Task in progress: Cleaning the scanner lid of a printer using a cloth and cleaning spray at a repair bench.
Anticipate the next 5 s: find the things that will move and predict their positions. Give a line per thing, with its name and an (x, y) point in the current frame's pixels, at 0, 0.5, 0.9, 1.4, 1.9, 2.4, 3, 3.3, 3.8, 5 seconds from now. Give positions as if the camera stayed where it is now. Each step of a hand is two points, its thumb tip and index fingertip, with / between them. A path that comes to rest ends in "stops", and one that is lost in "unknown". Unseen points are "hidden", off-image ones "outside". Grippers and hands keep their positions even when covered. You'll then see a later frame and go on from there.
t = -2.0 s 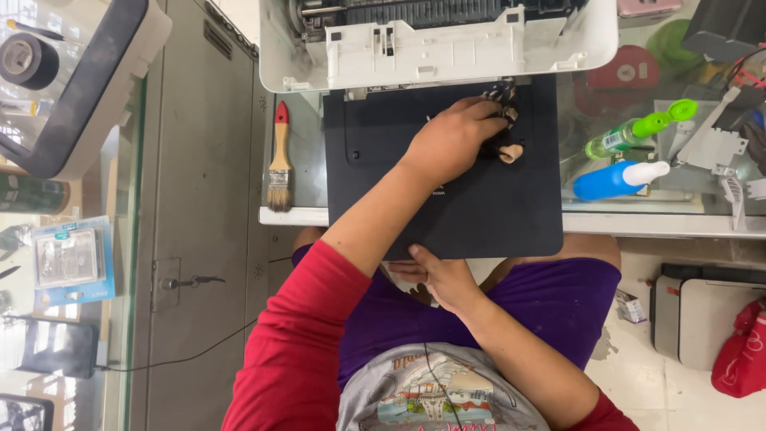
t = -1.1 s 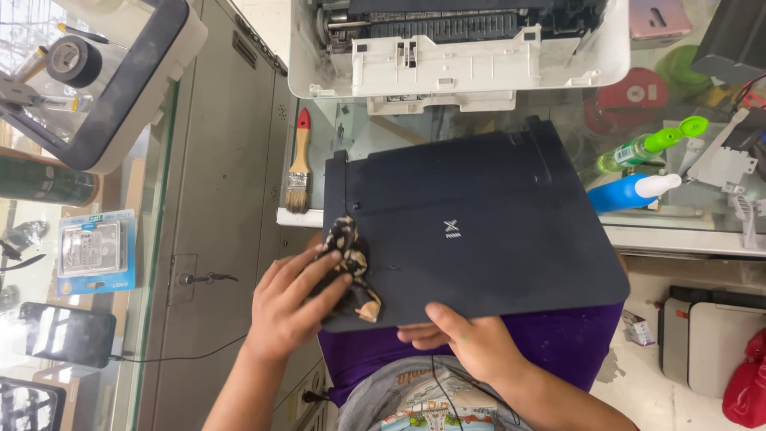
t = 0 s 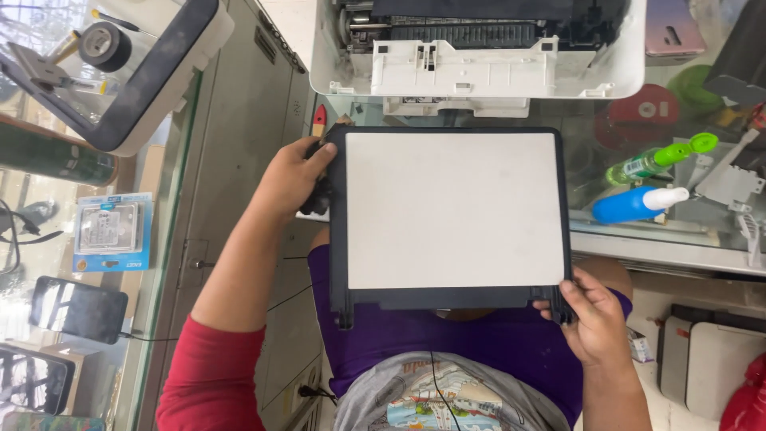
black scanner lid with white pad: (450, 215) (466, 208) (474, 206) (464, 197) stops
black and beige patterned cloth: (316, 186) (273, 154) (313, 166) (343, 270) (426, 356) (449, 344) (439, 341) stops
blue spray bottle: (637, 204) (637, 204) (637, 204) (637, 204) (664, 242) (541, 240) (529, 228) (530, 228) (536, 214) (529, 207)
left hand: (329, 146)/(334, 159) (270, 157)/(257, 144) (298, 172)/(290, 155) (339, 262)/(331, 278) (449, 355)/(437, 354) (466, 334)/(458, 331) (454, 329)/(447, 328) stops
right hand: (564, 284)/(556, 267) (566, 279)/(562, 266) (577, 277)/(569, 263) (671, 268)/(714, 258) (686, 243)/(686, 209) (518, 239)/(515, 197) (506, 224)/(501, 186) (504, 227)/(498, 189) (512, 213)/(507, 178) (517, 210)/(502, 178)

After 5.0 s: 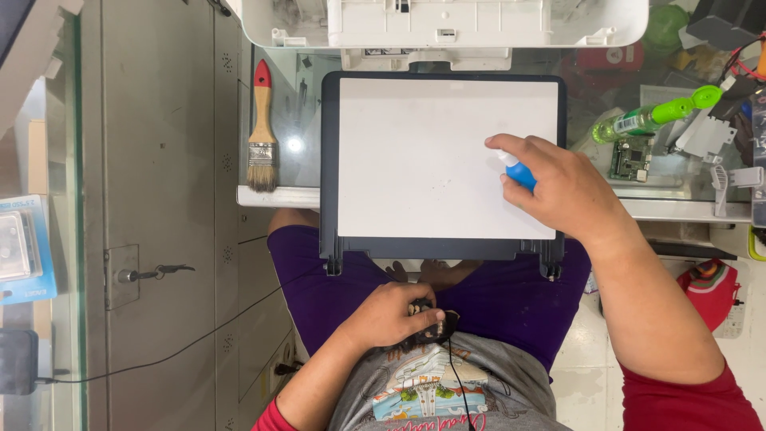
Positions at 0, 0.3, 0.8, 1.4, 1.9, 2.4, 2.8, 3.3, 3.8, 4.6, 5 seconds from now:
black and beige patterned cloth: (429, 324) (428, 324) (426, 323) (428, 323) (435, 314) (426, 275) (464, 288) (421, 293) (405, 159) (323, 219) (450, 260)
blue spray bottle: (519, 174) (522, 166) (524, 169) (563, 182) (753, 168) (716, 169) stops
left hand: (441, 311)/(433, 308) (440, 311)/(433, 308) (440, 310)/(432, 308) (440, 312)/(432, 310) (450, 317)/(440, 306) (408, 269)/(418, 249) (465, 296)/(462, 249) (406, 288)/(399, 257) (455, 187)/(466, 160) (289, 205)/(277, 183) (423, 241)/(441, 210)
right hand: (508, 177)/(491, 143) (507, 166)/(493, 133) (515, 169)/(498, 137) (544, 190)/(580, 133) (712, 181)/outside (695, 268)/(674, 272) (478, 274)/(481, 274) (484, 317)/(489, 261) (547, 246)/(540, 229) (591, 250)/(579, 247) (484, 299)/(464, 256)

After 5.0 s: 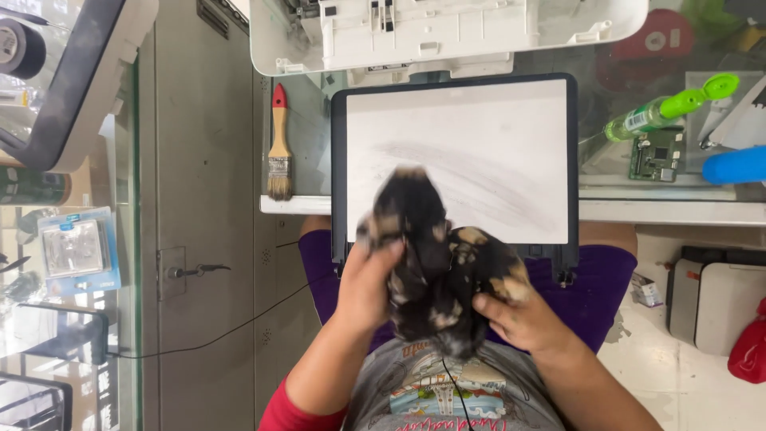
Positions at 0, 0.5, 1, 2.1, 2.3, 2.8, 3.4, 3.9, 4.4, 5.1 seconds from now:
black and beige patterned cloth: (437, 263) (449, 290) (388, 271) (337, 174) (342, 137) (518, 239) (401, 142) (424, 132) (553, 251) (528, 188)
left hand: (400, 245)/(426, 216) (374, 330)/(385, 288) (376, 266)/(384, 244) (342, 188)/(331, 175) (340, 149)/(326, 117) (515, 269)/(516, 232) (405, 170)/(404, 135) (430, 159)/(426, 129) (545, 243)/(557, 222) (505, 196)/(518, 179)
right hand: (476, 303)/(458, 261) (459, 321)/(449, 303) (473, 318)/(463, 299) (590, 268)/(584, 248) (563, 258)/(558, 238) (566, 247)/(546, 242) (562, 248)/(545, 243) (571, 250)/(547, 238) (573, 248)/(550, 236) (575, 248)/(552, 233)

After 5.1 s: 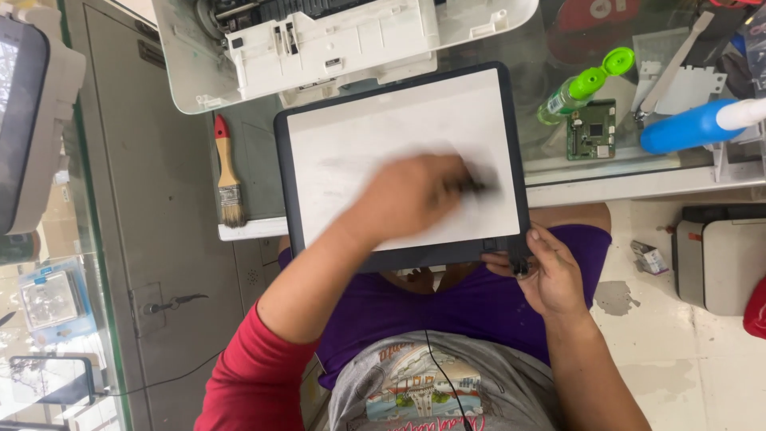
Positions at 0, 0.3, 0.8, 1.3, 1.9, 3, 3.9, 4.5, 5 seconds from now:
black and beige patterned cloth: (468, 182) (483, 119) (339, 227) (375, 212) (320, 251) (367, 228) (295, 286) (289, 276) (268, 168)
left hand: (446, 193)/(458, 174) (473, 150)/(491, 128) (331, 243)/(347, 250) (359, 236)/(385, 215) (296, 262)/(288, 232) (333, 295)/(302, 239) (275, 293)/(265, 254) (257, 296)/(244, 255) (278, 186)/(249, 144)
right hand: (534, 233)/(510, 221) (534, 234)/(509, 223) (539, 232)/(514, 226) (544, 232)/(518, 230) (337, 243)/(336, 197) (367, 239)/(378, 204) (307, 251)/(307, 244) (299, 304)/(292, 259) (378, 319)/(363, 305)

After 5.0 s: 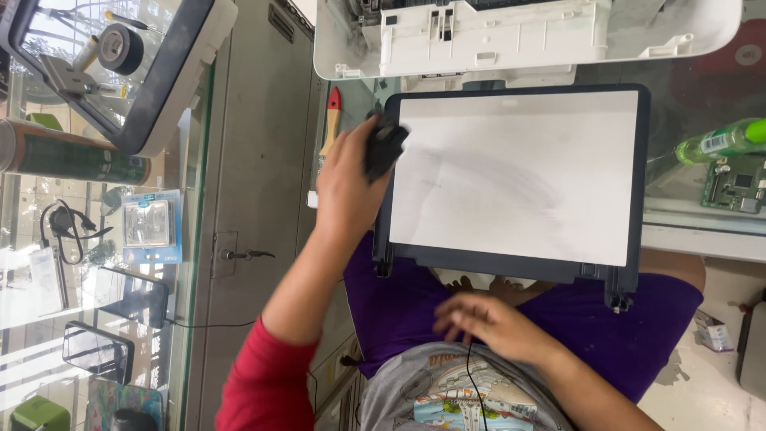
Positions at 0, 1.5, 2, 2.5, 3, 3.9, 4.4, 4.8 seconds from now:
black scanner lid with white pad: (512, 181) (513, 174) (503, 174) (506, 173) (493, 176) (508, 175) stops
black and beige patterned cloth: (383, 146) (430, 96) (515, 146) (607, 220) (622, 291) (615, 128) (591, 123) (578, 265)
left hand: (386, 165)/(373, 118) (422, 125)/(434, 91) (492, 172)/(518, 140) (584, 213)/(617, 195) (595, 279)/(653, 259) (590, 146)/(625, 133) (560, 142)/(602, 122) (562, 277)/(586, 278)
right hand: (451, 317)/(433, 300) (465, 274)/(441, 265) (465, 275)/(450, 261) (462, 275)/(450, 257) (464, 276)/(454, 258) (471, 274)/(450, 261) (474, 277)/(450, 275) (502, 281)/(479, 276)

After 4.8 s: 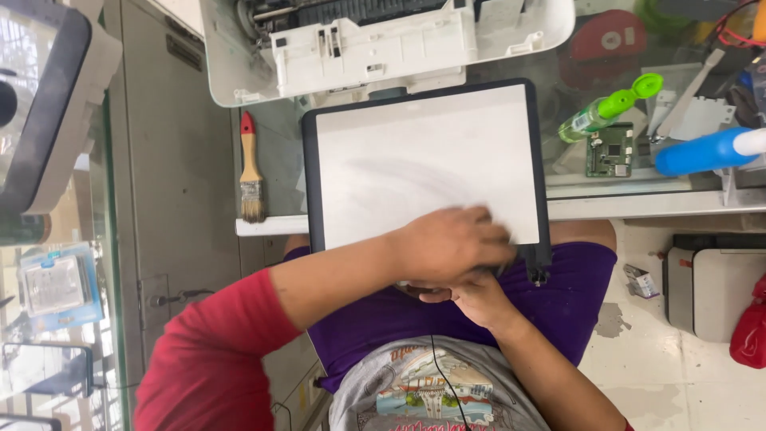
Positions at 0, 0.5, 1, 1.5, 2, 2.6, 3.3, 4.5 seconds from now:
black and beige patterned cloth: (498, 249) (457, 134) (368, 282) (410, 282) (430, 350) (425, 343) (418, 322) (430, 279)
green flip-cap bottle: (596, 116) (596, 116) (596, 116) (596, 116) (596, 116) (456, 165) (610, 106) (597, 80)
left hand: (486, 262)/(507, 259) (453, 129)/(453, 145) (355, 271)/(376, 275) (389, 287)/(413, 274) (412, 359)/(433, 350) (406, 359)/(429, 341) (402, 340)/(423, 323) (413, 278)/(440, 261)
right hand: (440, 275)/(419, 274) (447, 268)/(437, 292) (445, 272)/(422, 275) (442, 273)/(437, 289) (581, 202)/(604, 184) (459, 168)/(425, 167) (596, 111)/(623, 83) (483, 274)/(468, 273)

